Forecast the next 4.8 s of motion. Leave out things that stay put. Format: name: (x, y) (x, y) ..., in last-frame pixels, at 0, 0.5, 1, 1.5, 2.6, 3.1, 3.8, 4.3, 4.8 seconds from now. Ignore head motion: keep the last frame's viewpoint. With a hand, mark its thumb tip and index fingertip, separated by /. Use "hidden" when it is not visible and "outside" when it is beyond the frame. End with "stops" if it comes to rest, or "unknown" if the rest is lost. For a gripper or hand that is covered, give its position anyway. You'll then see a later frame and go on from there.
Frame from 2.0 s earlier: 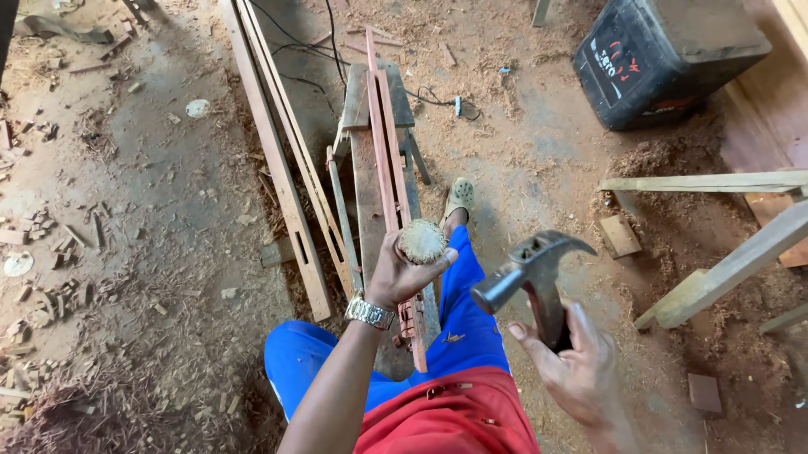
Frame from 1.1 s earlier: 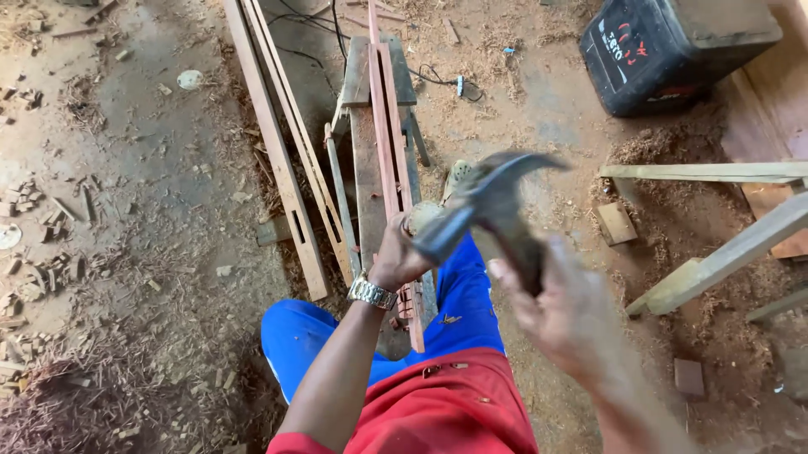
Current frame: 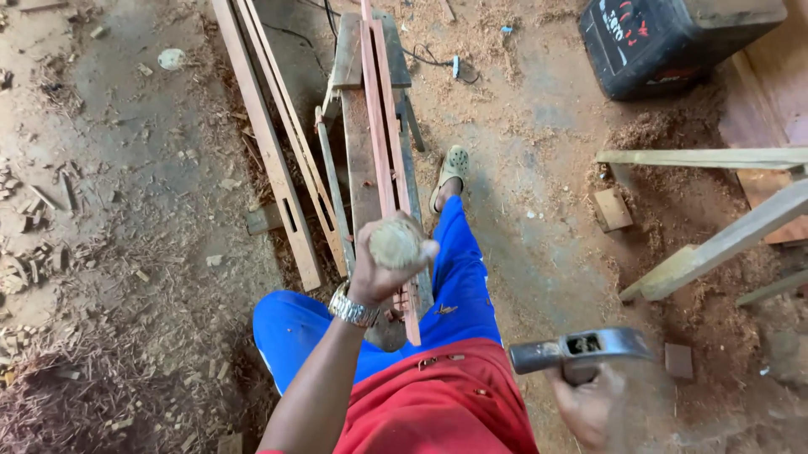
steel claw hammer with dark handle: (583, 363) (647, 419) outside (585, 370) (455, 88) (428, 100) (429, 100) (441, 140) (455, 75)
wood chisel with wooden handle: (393, 255) (478, 380) (447, 399) (392, 246) (390, 199) (386, 198) (384, 209) (383, 223) (380, 197)
left hand: (440, 263)/(426, 251) (516, 422)/(538, 414) outside/(485, 450) (428, 254)/(413, 210) (405, 166)/(373, 141) (403, 167)/(381, 149) (398, 171)/(385, 163) (395, 183)/(388, 177) (399, 164)/(389, 158)
right hand: (547, 367)/(560, 368) (604, 418)/(608, 407) outside (551, 414)/(569, 405) (434, 104)/(450, 92) (440, 106)/(428, 76) (432, 117)/(430, 97) (450, 154)/(429, 140) (451, 100)/(455, 68)

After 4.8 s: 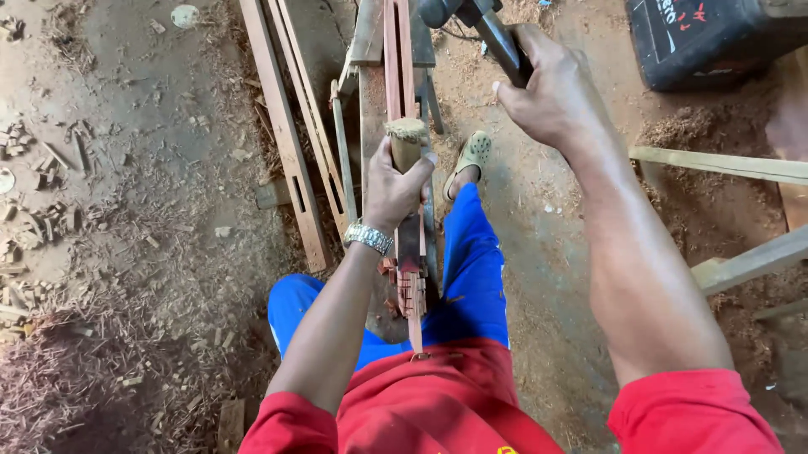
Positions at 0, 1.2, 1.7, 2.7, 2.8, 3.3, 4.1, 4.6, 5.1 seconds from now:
steel claw hammer with dark handle: (509, 57) (477, 134) (509, 77) (492, 112) (494, 118) (483, 98) (487, 95) (467, 141) (494, 101)
wood chisel with wooden handle: (407, 189) (407, 203) (409, 196) (425, 197) (424, 199) (420, 197) (415, 200) (411, 203) (413, 207)
left hand: (430, 155)/(420, 146) (428, 158)/(419, 153) (428, 162)/(421, 153) (448, 160)/(442, 148) (447, 164)/(446, 148) (442, 160)/(435, 145) (433, 164)/(426, 155) (429, 165)/(420, 155) (432, 171)/(424, 157)
right hand: (500, 87)/(509, 48) (489, 144)/(460, 112) (481, 94)/(495, 65) (486, 138)/(485, 102) (483, 144)/(483, 104) (473, 125)/(474, 85) (477, 122)/(479, 95) (480, 148)/(470, 124) (502, 125)/(487, 94)

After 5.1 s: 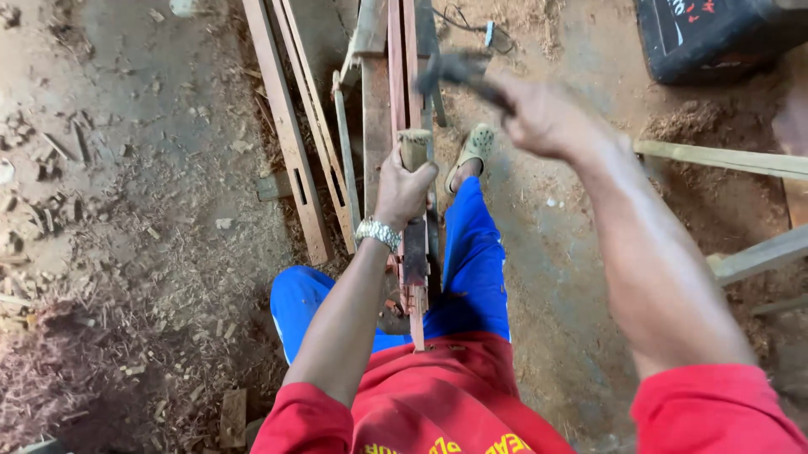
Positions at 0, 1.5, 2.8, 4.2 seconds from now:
steel claw hammer with dark handle: (497, 98) (528, 175) (491, 324) (527, 358)
wood chisel with wooden handle: (414, 204) (423, 206) (354, 228) (439, 335)
left hand: (434, 169)/(426, 154) (455, 175)/(448, 171) (383, 216)/(375, 200) (439, 376)/(456, 371)
right hand: (506, 123)/(491, 91) (499, 181)/(515, 163) (472, 314)/(479, 315) (507, 366)/(517, 359)

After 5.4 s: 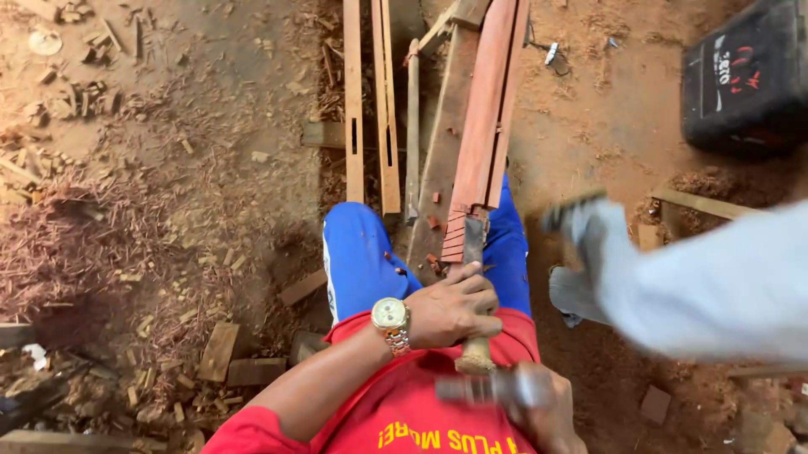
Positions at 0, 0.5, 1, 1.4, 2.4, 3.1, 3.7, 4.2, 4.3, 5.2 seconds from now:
steel claw hammer with dark handle: (508, 391) (505, 411) (506, 403) (503, 415) (499, 379) (502, 397) (494, 371) (508, 381) (507, 380) (620, 300)
wood chisel with wooden handle: (475, 296) (472, 289) (469, 294) (466, 310) (469, 290) (470, 289) (466, 289) (455, 295) (453, 296) (493, 191)
left hand: (474, 332)/(485, 329) (471, 323)/(489, 321) (471, 336)/(481, 331) (466, 350)/(476, 343) (475, 322)/(480, 318) (470, 324)/(482, 318) (466, 322)/(481, 314) (457, 334)/(467, 324) (454, 332)/(465, 324) (521, 207)/(524, 176)
right hand: (494, 386)/(510, 389) (517, 381)/(515, 377) (491, 377)/(512, 388) (492, 384)/(513, 396) (494, 384)/(507, 382) (493, 380)/(507, 377) (490, 377)/(504, 373) (495, 369)/(509, 382) (494, 369)/(508, 382) (590, 309)/(611, 282)

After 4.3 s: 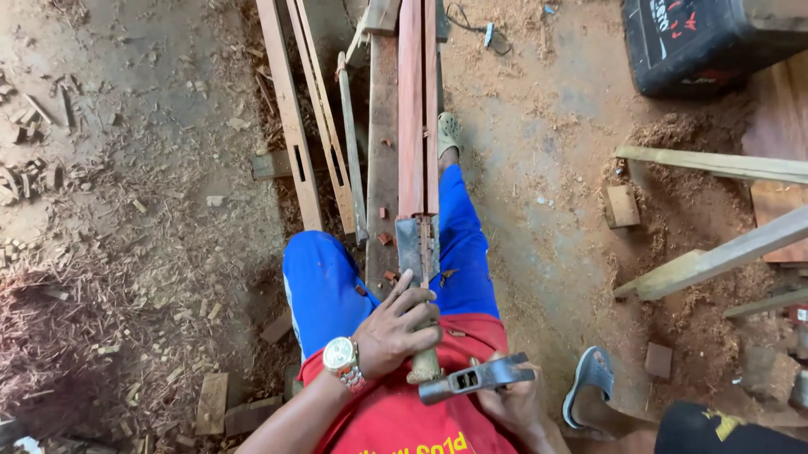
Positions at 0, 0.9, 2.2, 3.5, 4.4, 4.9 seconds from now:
steel claw hammer with dark handle: (486, 377) (574, 285) (497, 223) (572, 265) (563, 203) (571, 285)
wood chisel with wooden handle: (415, 305) (431, 196) (430, 218) (435, 157) (435, 149) (417, 252)
left hand: (422, 341)/(430, 332) (461, 208)/(459, 176) (449, 227)/(459, 157) (461, 174)/(451, 130) (466, 146)/(452, 111) (424, 272)/(406, 250)
right hand: (472, 368)/(487, 378) (547, 299)/(565, 267) (496, 252)/(509, 189) (547, 266)/(566, 250) (541, 204)/(558, 171) (548, 284)/(563, 257)

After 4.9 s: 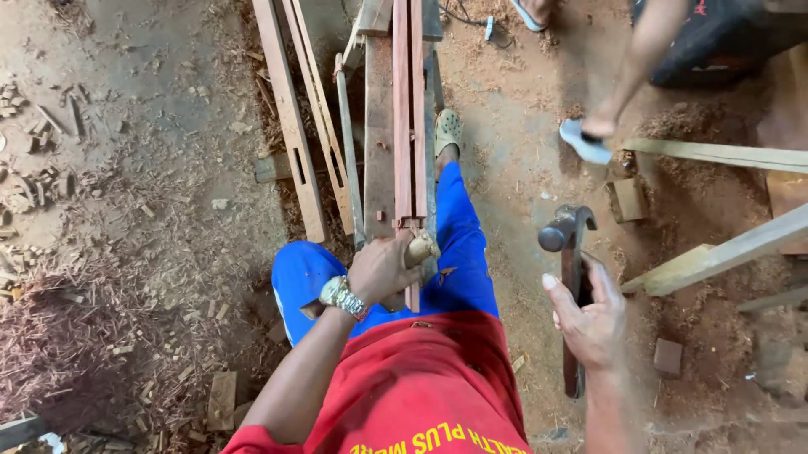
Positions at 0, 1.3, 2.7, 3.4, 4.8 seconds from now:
steel claw hammer with dark handle: (572, 284) (493, 325) (574, 430) (570, 436) (525, 393)
wood chisel with wooden handle: (417, 250) (414, 243) (457, 338) (462, 332) (460, 320)
left hand: (424, 270)/(406, 248) (425, 266)/(410, 232) (473, 383)/(484, 380) (483, 372)/(492, 371) (468, 368)/(482, 366)
right hand: (548, 283)/(564, 255) (474, 335)/(487, 330) (550, 399)/(564, 409) (550, 393)/(568, 409) (518, 395)/(530, 398)

